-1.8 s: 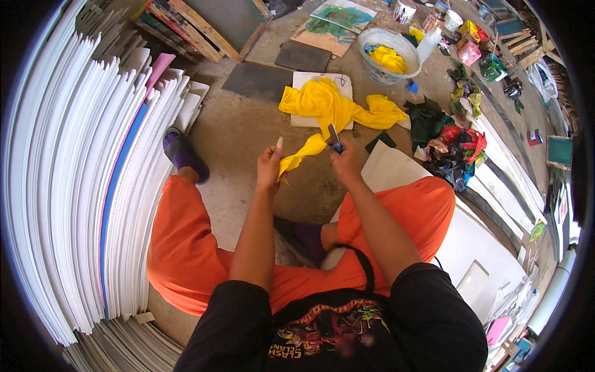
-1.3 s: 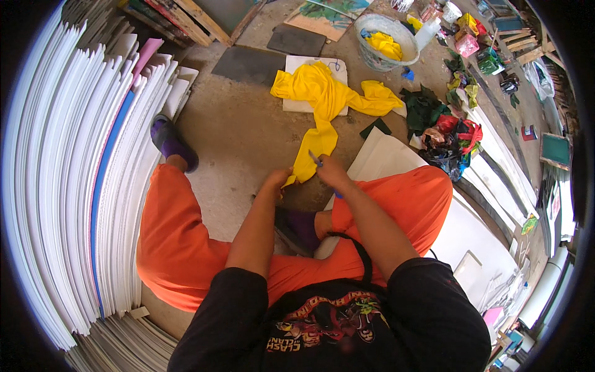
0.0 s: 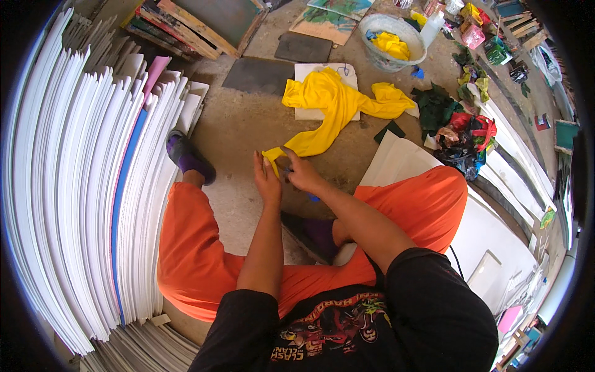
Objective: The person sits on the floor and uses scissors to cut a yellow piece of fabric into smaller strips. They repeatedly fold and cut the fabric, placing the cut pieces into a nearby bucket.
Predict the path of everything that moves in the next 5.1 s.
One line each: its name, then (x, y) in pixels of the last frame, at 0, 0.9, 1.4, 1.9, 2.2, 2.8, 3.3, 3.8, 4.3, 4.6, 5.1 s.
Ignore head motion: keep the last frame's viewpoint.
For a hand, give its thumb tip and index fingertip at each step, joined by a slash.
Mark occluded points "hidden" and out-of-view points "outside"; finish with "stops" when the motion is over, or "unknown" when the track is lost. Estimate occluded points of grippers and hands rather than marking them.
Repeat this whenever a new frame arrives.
blue-handled cutting blade: (288, 171) (305, 167) (295, 169) (294, 158) (298, 159) (324, 160) (314, 144) (341, 124) (385, 79) (322, 122) (359, 81)
large yellow fabric: (333, 126) (336, 119) (335, 121) (337, 119) (341, 117) (341, 113) (339, 110) (348, 102) (339, 111) (344, 105) (326, 100)
small yellow fabric piece: hidden hidden hidden hidden hidden hidden hidden (315, 132) (388, 41) hidden hidden
left hand: (268, 160)/(257, 150) (280, 148)/(286, 151) (271, 146)/(272, 145) (275, 146)/(272, 142) (283, 149)/(269, 136) (290, 164)/(290, 167) (283, 138)/(296, 143) (289, 124)/(304, 125) (304, 131)/(305, 134) (286, 120)/(290, 120) (272, 89)/(281, 91)
right hand: (290, 172)/(284, 148) (299, 166)/(293, 144) (303, 174)/(293, 144) (292, 160)/(287, 134) (292, 162)/(285, 134) (317, 155)/(314, 129) (302, 154)/(309, 147) (328, 128)/(335, 127) (386, 58)/(388, 59) (310, 130)/(309, 119) (343, 89)/(349, 81)

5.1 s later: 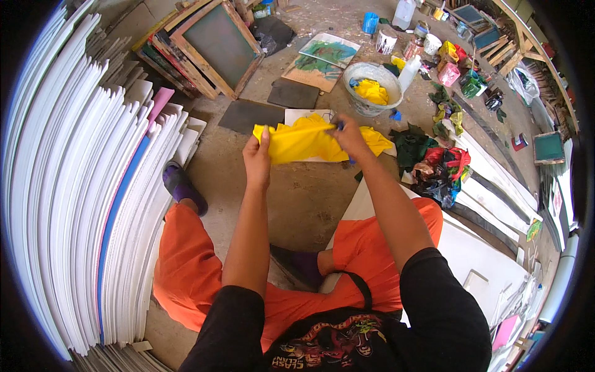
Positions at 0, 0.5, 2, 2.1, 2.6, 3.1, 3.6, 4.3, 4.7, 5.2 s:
blue-handled cutting blade: (340, 126) (323, 205) (319, 194) (321, 176) (313, 136) (408, 143) (316, 211) (327, 186) (326, 200) (313, 201)
large yellow fabric: (311, 142) (331, 163) (326, 169) (324, 163) (320, 171) (339, 157) (346, 173) (334, 172) (336, 179) (337, 178)
left hand: (266, 131)/(273, 133) (276, 183)/(281, 188) (280, 211)/(274, 213) (276, 207)/(274, 211) (276, 197)/(279, 199) (280, 177)/(283, 177) (273, 202)/(273, 201) (260, 191)/(260, 193) (276, 217)/(265, 212) (280, 203)/(273, 200)
right hand: (326, 133)/(332, 126) (326, 208)/(326, 200) (321, 196)/(321, 190) (319, 182)/(321, 173) (314, 141)/(315, 129) (399, 144)/(406, 144) (319, 219)/(318, 210) (329, 192)/(330, 187) (334, 207)/(333, 203) (314, 208)/(316, 199)

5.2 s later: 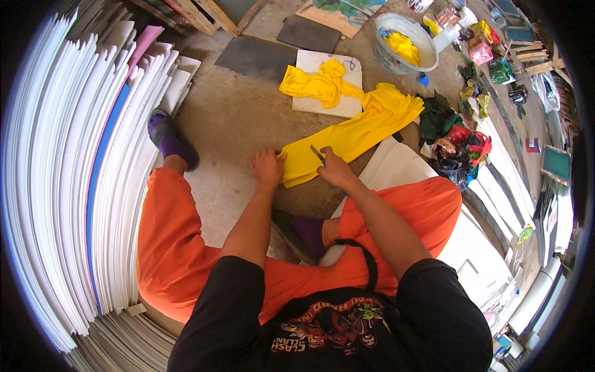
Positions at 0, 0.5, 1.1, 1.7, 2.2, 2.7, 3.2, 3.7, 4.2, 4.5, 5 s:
blue-handled cutting blade: (322, 158) (324, 154) (319, 153) (318, 139) (326, 132) (315, 140) (305, 150) (340, 140) (345, 144) (348, 146) (349, 151)
large yellow fabric: (351, 136) (348, 134) (360, 131) (364, 121) (374, 120) (379, 127) (389, 129) (396, 121) stops
left hand: (283, 157)/(275, 153) (276, 154)/(256, 154) (303, 172)/(293, 162) (302, 159)/(293, 141) (299, 151)/(295, 159) (277, 136)/(275, 152) (288, 132)/(282, 139) (327, 128)/(330, 145) (335, 131)/(331, 149) (335, 133)/(337, 149) (332, 138)/(335, 150)
right hand: (322, 166)/(325, 156) (321, 160)/(325, 152) (324, 164)/(321, 151) (319, 144)/(321, 137) (325, 141)/(326, 132) (316, 148)/(320, 140) (309, 154)/(309, 127) (338, 147)/(339, 130) (341, 145)/(345, 131) (346, 147)/(352, 130) (347, 150)/(350, 129)

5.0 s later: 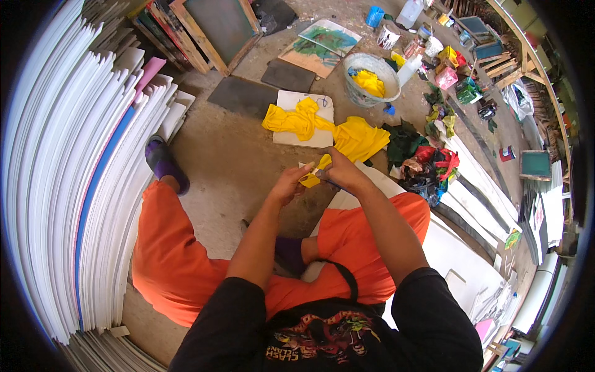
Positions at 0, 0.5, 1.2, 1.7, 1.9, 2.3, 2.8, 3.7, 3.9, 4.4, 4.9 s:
blue-handled cutting blade: (322, 174) (327, 173) (329, 160) (355, 132) (364, 110) (326, 146) (314, 158) (348, 125) (343, 133) (340, 134) (360, 131)
large yellow fabric: (357, 140) (357, 142) (361, 142) (355, 141) (355, 141) (354, 140) (352, 141) (387, 152) (380, 145) (361, 132) (371, 144)
small yellow fabric piece: hidden hidden (314, 167) (347, 104) (373, 79) hidden hidden hidden hidden hidden hidden
left hand: (307, 164)/(310, 175) (274, 151)/(298, 171) (302, 150)/(315, 155) (333, 115)/(332, 121) (348, 102)/(346, 109) (309, 156)/(298, 155) (306, 177)/(296, 172) (334, 129)/(321, 130) (345, 139)/(334, 136) (330, 130)/(317, 133) (349, 116)/(337, 121)
right hand: (320, 172)/(322, 155) (326, 175)/(329, 156) (314, 162)/(315, 160) (360, 104)/(357, 105) (377, 85)/(377, 85) (323, 155)/(324, 144) (313, 163)/(314, 155) (338, 139)/(347, 117) (329, 146)/(335, 124) (331, 138)/(333, 133) (349, 129)/(356, 126)

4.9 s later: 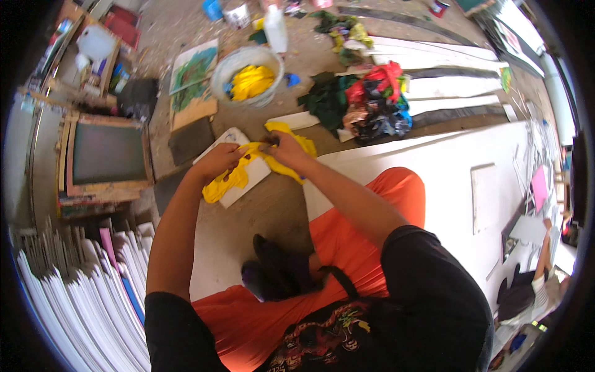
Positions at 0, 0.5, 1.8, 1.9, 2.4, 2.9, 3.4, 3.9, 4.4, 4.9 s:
blue-handled cutting blade: (273, 140) (293, 139) (271, 163) (273, 159) (270, 148) (262, 177) (267, 173) (268, 177) (271, 177) (273, 181)
large yellow fabric: (284, 158) (283, 157) (287, 140) (286, 142) (281, 158) (287, 149) (282, 147) stops
left hand: (246, 149)/(243, 160) (253, 146)/(266, 147) (262, 164)/(259, 180) (261, 164)/(258, 181) (239, 157)/(246, 171) (246, 160)/(252, 173) (248, 167)/(263, 169) (255, 176)/(259, 185) (258, 179)/(257, 191) (254, 183)/(253, 191)
right hand: (261, 150)/(267, 137) (276, 142)/(279, 144) (265, 169)/(268, 161) (268, 160)/(273, 154) (270, 155)/(275, 134) (265, 178)/(255, 152) (271, 177)/(256, 164) (271, 181)/(271, 178) (265, 179)/(273, 180) (269, 183)/(277, 185)

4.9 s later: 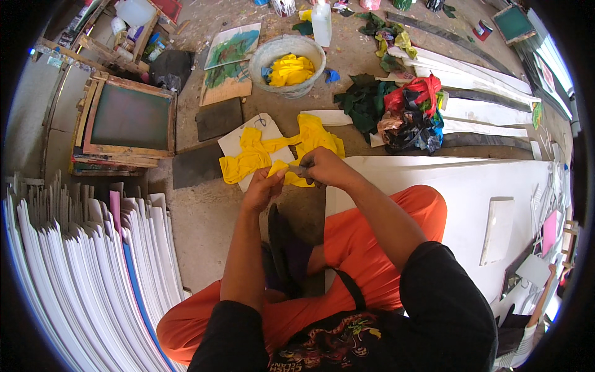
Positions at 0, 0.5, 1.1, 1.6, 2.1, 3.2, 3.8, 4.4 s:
blue-handled cutting blade: (302, 171) (299, 173) (312, 161) (304, 162) (307, 151) (335, 112) (325, 116) (317, 127)
large yellow fabric: (316, 139) (317, 139) (311, 147) (317, 137) (322, 134) (324, 127) (318, 136) (296, 130)
small yellow fabric piece: hidden hidden hidden hidden (281, 150) (288, 67) hidden hidden
left hand: (282, 170)/(279, 177) (287, 171)/(287, 181) (285, 172)/(281, 183) (264, 158)/(285, 163) (269, 145)/(290, 147) (274, 56)/(277, 61) (313, 106)/(319, 115) (268, 106)/(280, 103)
right hand: (298, 173)/(305, 176) (299, 175)/(301, 177) (310, 161)/(312, 164) (294, 171)/(294, 154) (296, 160)/(297, 156) (325, 109)/(325, 109) (319, 118)/(316, 118) (303, 127)/(310, 112)

